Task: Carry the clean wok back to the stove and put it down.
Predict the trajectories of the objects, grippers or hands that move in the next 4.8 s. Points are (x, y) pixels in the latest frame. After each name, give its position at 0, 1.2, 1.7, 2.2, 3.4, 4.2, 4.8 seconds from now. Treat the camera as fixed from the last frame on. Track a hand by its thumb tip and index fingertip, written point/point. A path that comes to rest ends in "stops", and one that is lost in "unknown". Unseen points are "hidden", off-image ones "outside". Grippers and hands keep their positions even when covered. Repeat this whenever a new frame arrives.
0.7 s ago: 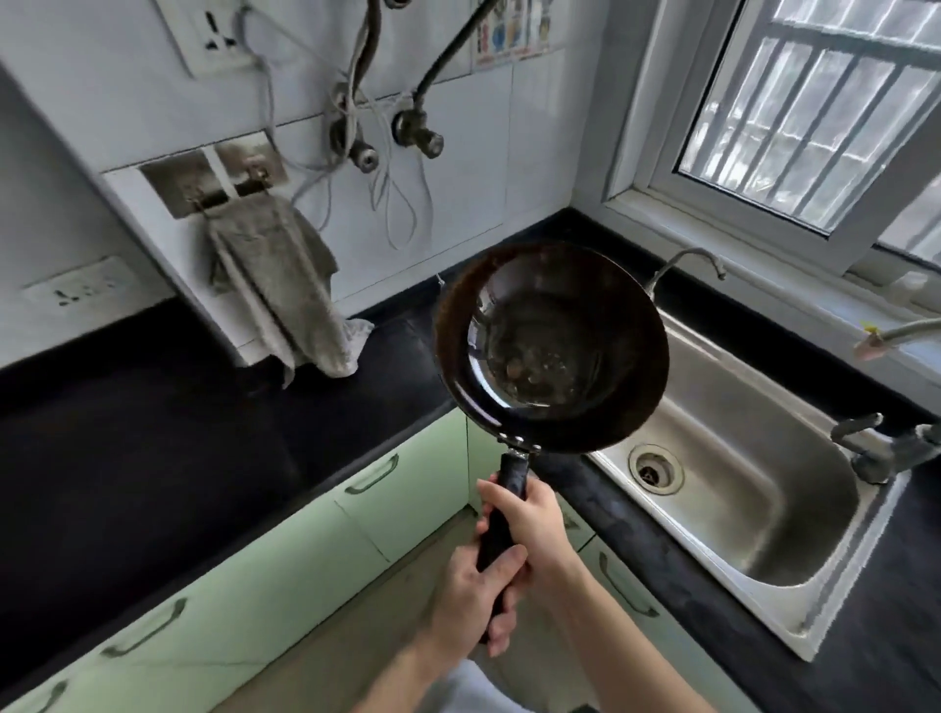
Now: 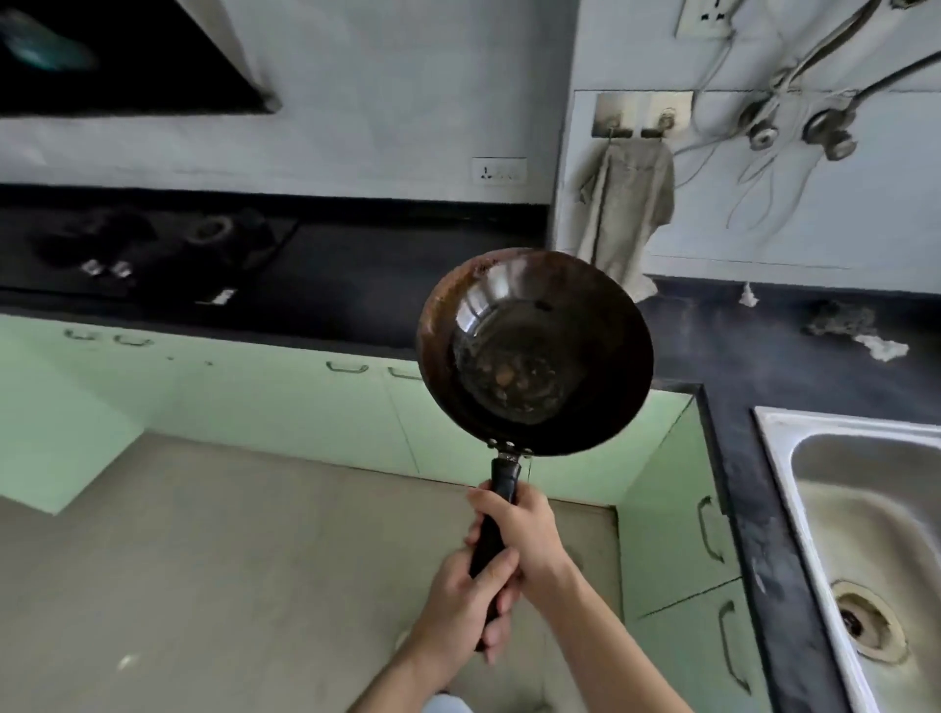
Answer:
dark wok with black handle: (534, 354) outside outside outside outside outside outside
left hand: (519, 554)/(502, 602) outside outside outside outside outside outside
right hand: (470, 500)/(479, 505) outside outside outside outside outside outside

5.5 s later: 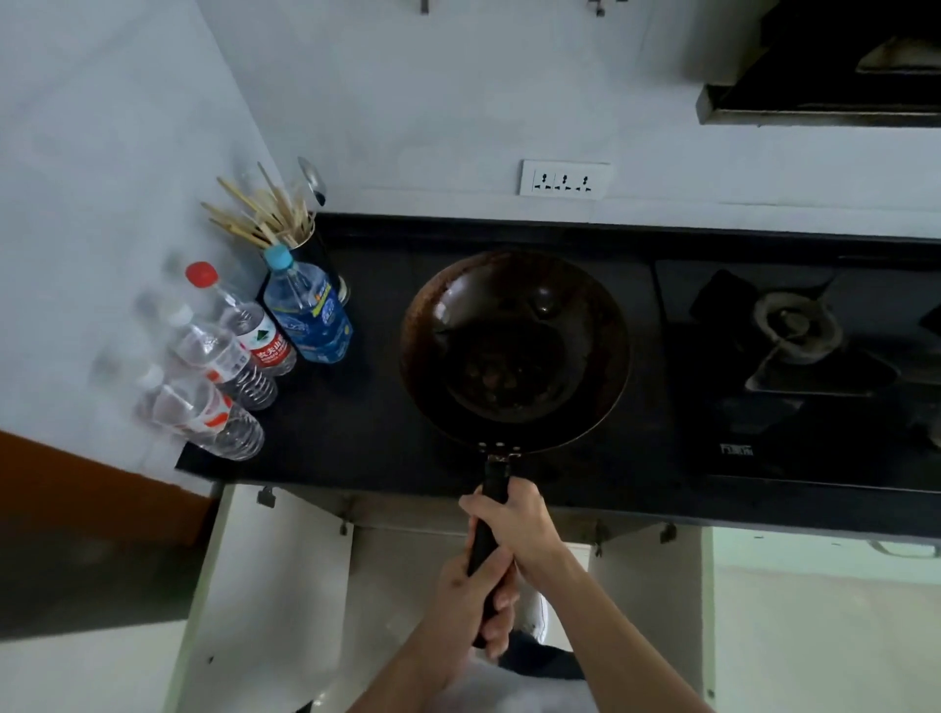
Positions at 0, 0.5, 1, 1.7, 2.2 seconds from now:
dark wok with black handle: (515, 354) (523, 317) (525, 310) (522, 309) (519, 315)
left hand: (516, 551)/(506, 598) (532, 489)/(530, 521) (538, 465)/(534, 503) (539, 461)/(536, 479) (490, 438)/(460, 408)
right hand: (466, 506)/(476, 521) (483, 454)/(492, 460) (489, 440)/(498, 447) (484, 429)/(488, 438) (498, 423)/(520, 424)

